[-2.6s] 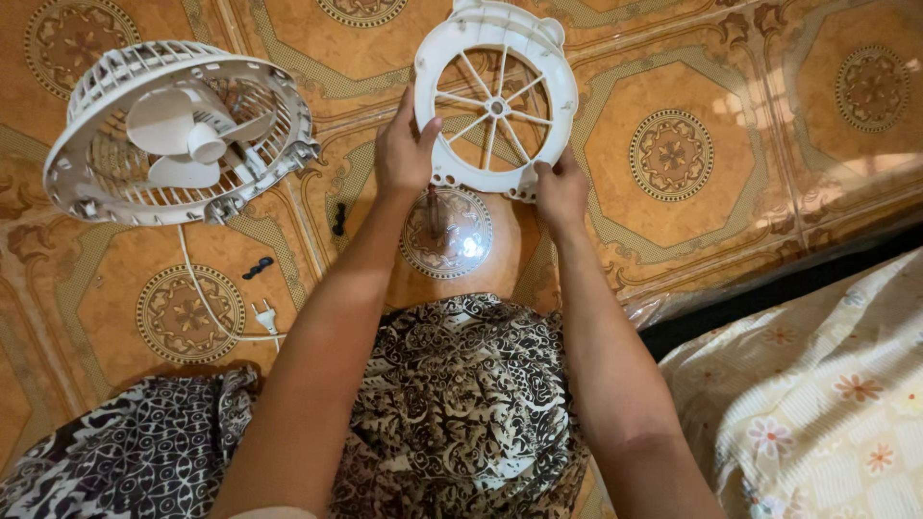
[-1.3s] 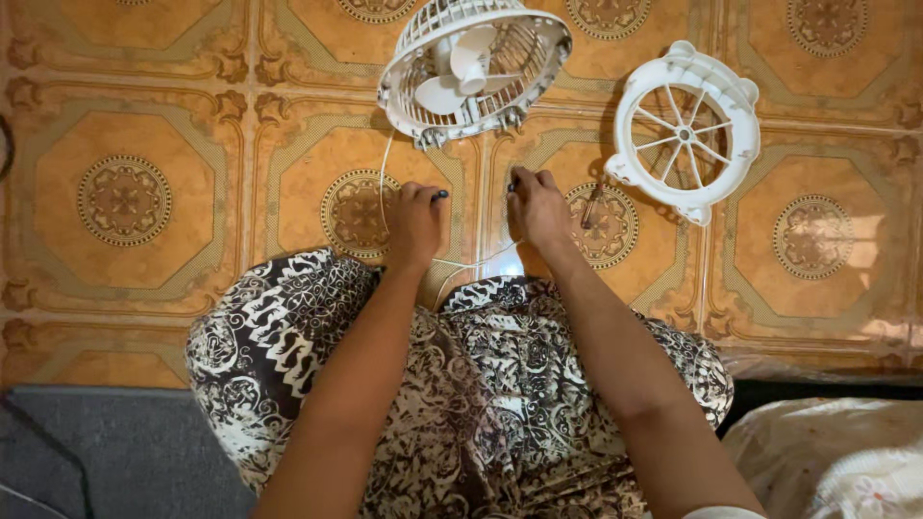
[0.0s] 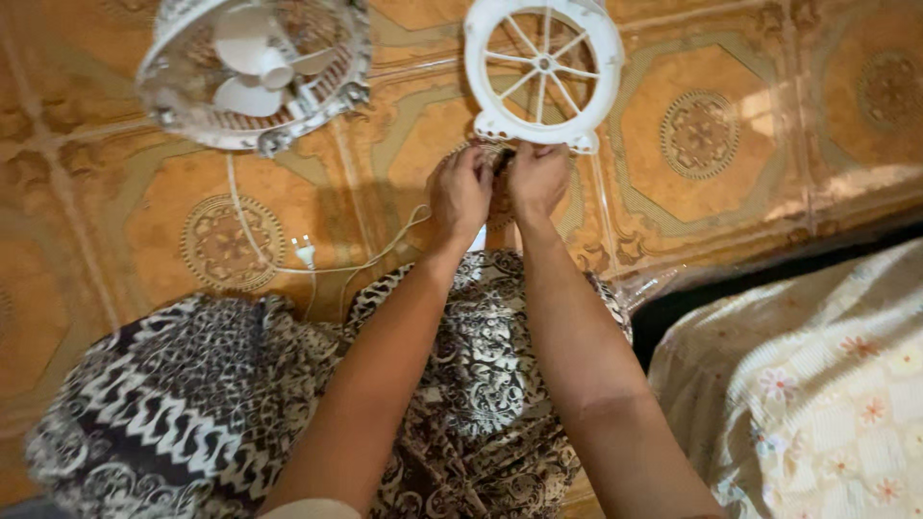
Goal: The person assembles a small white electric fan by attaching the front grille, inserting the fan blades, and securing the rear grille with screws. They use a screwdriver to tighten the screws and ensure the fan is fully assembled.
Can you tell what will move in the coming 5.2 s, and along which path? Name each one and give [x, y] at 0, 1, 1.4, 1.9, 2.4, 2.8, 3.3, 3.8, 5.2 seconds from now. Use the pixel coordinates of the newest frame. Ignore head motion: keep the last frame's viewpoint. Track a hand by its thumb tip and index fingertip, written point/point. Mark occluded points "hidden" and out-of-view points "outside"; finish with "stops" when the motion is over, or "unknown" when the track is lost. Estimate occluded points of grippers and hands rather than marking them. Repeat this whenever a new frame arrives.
white fan body with rear cage: [257, 65] [248, 75] [289, 140] [295, 151] [294, 144] [294, 143] [277, 145] [281, 140] [307, 138]
white three-blade propeller: [268, 69] [260, 85] [302, 140] [306, 151] [303, 146] [301, 146] [282, 145] [284, 141] [304, 139]
left hand: [487, 162]/[481, 152] [212, 150]/[219, 137] [241, 169]/[241, 160] [231, 157]/[252, 168] [231, 154]/[256, 175] [216, 154]/[236, 143] [243, 156]/[270, 159] [253, 156]/[268, 148] [256, 157]/[273, 150]
right hand: [528, 140]/[538, 154] [395, 60]/[394, 68] [421, 110]/[423, 114] [421, 119]/[418, 133] [420, 114]/[418, 131] [411, 115]/[415, 119] [255, 152]/[254, 142] [239, 159]/[234, 150] [239, 148]/[250, 144]

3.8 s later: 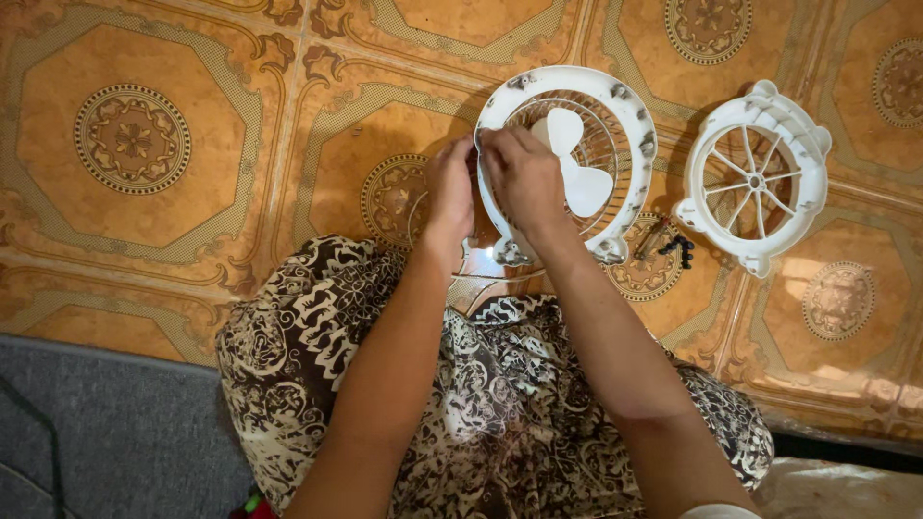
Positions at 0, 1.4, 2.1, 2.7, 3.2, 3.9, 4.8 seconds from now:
white fan body with rear cage: [565, 163] [566, 165] [560, 156] [547, 168] stops
white three-blade propeller: [567, 164] [569, 166] [564, 162] [547, 171] stops
left hand: [465, 139]/[480, 137] [464, 139]/[477, 140] [464, 139]/[460, 132] [479, 258]/[490, 250] [487, 256]/[491, 252] [483, 257]/[488, 251] [500, 237]/[503, 244]
right hand: [486, 146]/[487, 137] [486, 135]/[491, 135] [499, 156]/[501, 142] [515, 271]/[508, 257] [506, 270]/[502, 257] [511, 266]/[505, 255] [518, 256]/[514, 243]

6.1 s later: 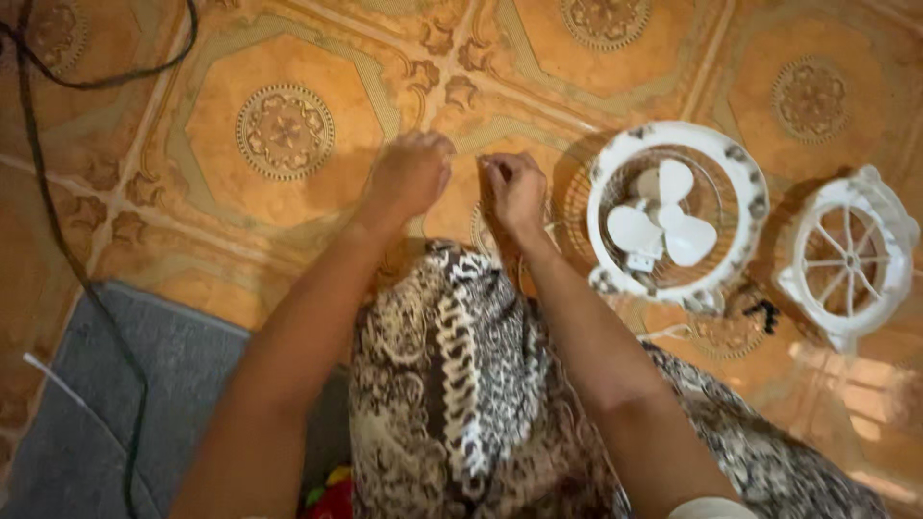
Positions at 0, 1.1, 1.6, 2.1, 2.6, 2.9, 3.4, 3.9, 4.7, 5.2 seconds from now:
white fan body with rear cage: [675, 213] [675, 213] [650, 212] [660, 214] [661, 216] [661, 215] [659, 216] [654, 216] [639, 224] [632, 224]
white three-blade propeller: [668, 218] [668, 218] [651, 216] [659, 218] [661, 221] [661, 222] [657, 222] [653, 220] [636, 228] [628, 229]
left hand: [446, 170]/[446, 155] [573, 163]/[572, 160] [549, 168]/[564, 159] [563, 161]/[582, 163] [570, 176]/[568, 172] [569, 175]/[566, 172] [569, 173]/[568, 167] [562, 181]/[565, 164] [571, 181]/[565, 176] [564, 182]/[559, 176]
right hand: [490, 164]/[491, 158] [715, 259]/[726, 242] [721, 253]/[719, 243] [716, 251]/[719, 243] [718, 256]/[722, 246] [721, 255]/[723, 246] [719, 255]/[724, 245] [727, 251]/[715, 259] [727, 229]/[708, 239] [778, 230]/[723, 230]

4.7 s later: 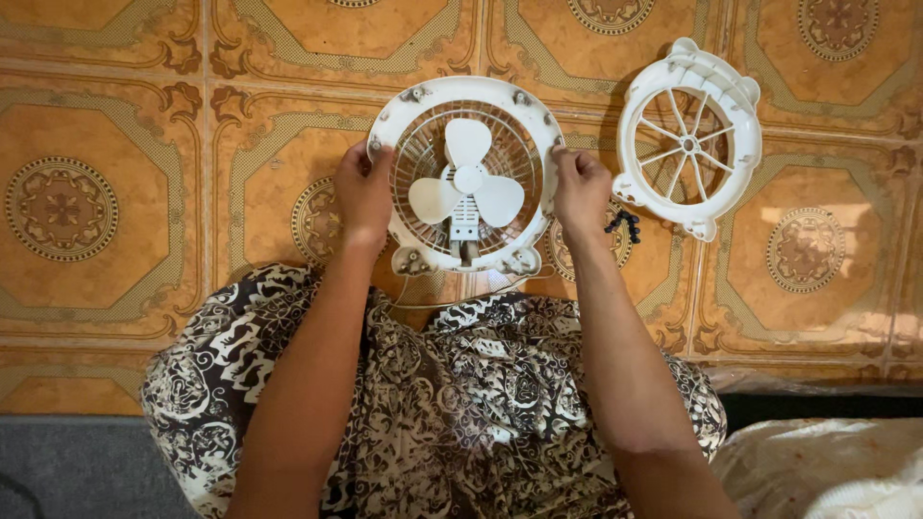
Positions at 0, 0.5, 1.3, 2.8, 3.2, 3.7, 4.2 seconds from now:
white fan body with rear cage: [466, 174] [464, 175] [443, 156] [471, 168] stops
white spoked front grille: [688, 143] [688, 143] [693, 143] [722, 139] stops
white three-blade propeller: [467, 179] [465, 181] [450, 160] [475, 172] stops
left hand: [388, 150]/[386, 145] [386, 152]/[382, 146] [360, 136]/[356, 140] [572, 215]/[574, 203] [573, 213]/[574, 204] [579, 216]/[574, 207] [600, 198]/[605, 182]
right hand: [563, 150]/[552, 165] [603, 137]/[560, 151] [600, 201]/[600, 198] [619, 197]/[625, 194] [619, 195]/[622, 199] [616, 199]/[621, 199] [637, 177]/[629, 178]

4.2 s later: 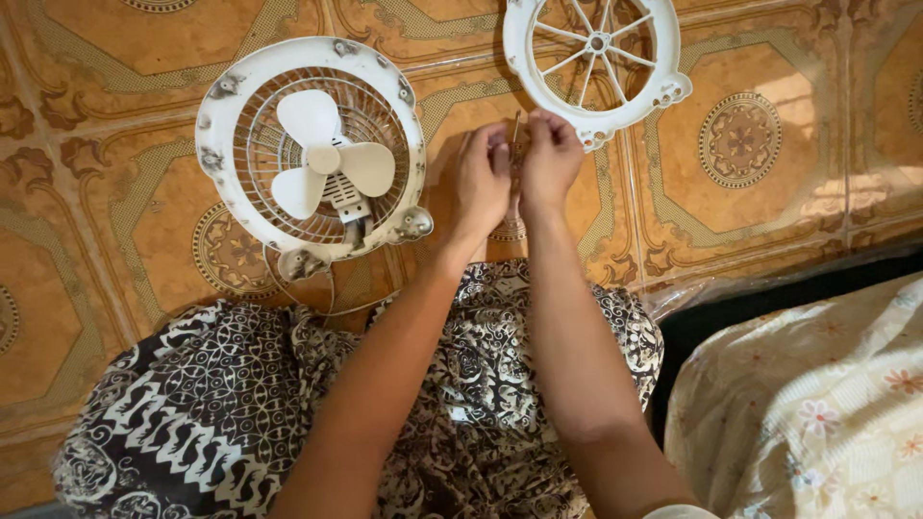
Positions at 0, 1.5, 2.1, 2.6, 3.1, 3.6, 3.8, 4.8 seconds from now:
white fan body with rear cage: [312, 153] [312, 153] [312, 153] [364, 147] [370, 133] [363, 139] [359, 140] [354, 138]
white three-blade propeller: [323, 159] [323, 159] [323, 159] [354, 142] [369, 138] [363, 140] [359, 141] [354, 139]
small screwdriver: [515, 151] [535, 153] [535, 153] [535, 153] [535, 125] [509, 134] [489, 128] [477, 123]
left hand: [502, 143]/[503, 125] [188, 202]/[190, 204] [229, 154]/[221, 145] [435, 124]/[431, 116] [468, 147]/[455, 126] [455, 181]/[445, 159] [473, 148]/[443, 119] [456, 151]/[425, 103]
right hand: [539, 111]/[533, 113] [236, 238]/[230, 183] [302, 154]/[287, 134] [470, 126]/[476, 107] [516, 145]/[522, 135] [510, 142]/[520, 114] [499, 134]/[487, 120] [476, 130]/[472, 119]

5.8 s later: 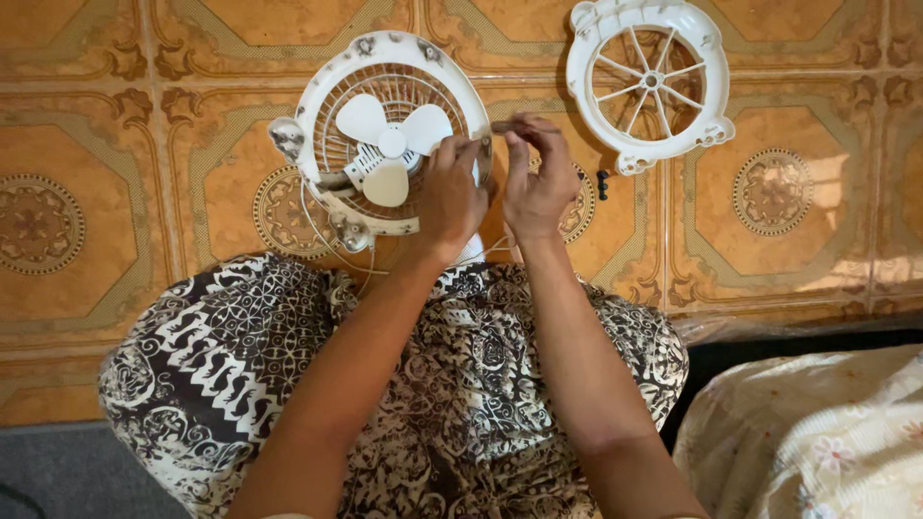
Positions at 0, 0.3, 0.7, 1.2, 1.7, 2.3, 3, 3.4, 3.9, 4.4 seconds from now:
white fan body with rear cage: [389, 137] [387, 138] [382, 137] [387, 139] [392, 135] [422, 134] [406, 154] stops
white three-blade propeller: [391, 143] [390, 144] [385, 143] [388, 145] [390, 139] [416, 142] [407, 154] [403, 152] stops
small screwdriver: [509, 127] [503, 126] [498, 128] [514, 127] [518, 154] [518, 169] [517, 186] stops
left hand: [486, 181]/[476, 142] [485, 183]/[477, 146] [483, 182]/[474, 144] [485, 185]/[476, 150] [468, 164]/[457, 145] [339, 166]/[323, 148] [398, 171]/[391, 158] [402, 159]/[394, 155] [401, 159]/[396, 155] [393, 185]/[387, 159]
right hand: [510, 130]/[519, 119] [506, 131]/[515, 121] [503, 136]/[510, 121] [507, 132]/[516, 121] [518, 158]/[529, 149] [502, 146]/[520, 119] [425, 150]/[434, 130] [410, 156]/[420, 151] [409, 154]/[418, 153] [403, 178]/[420, 180]

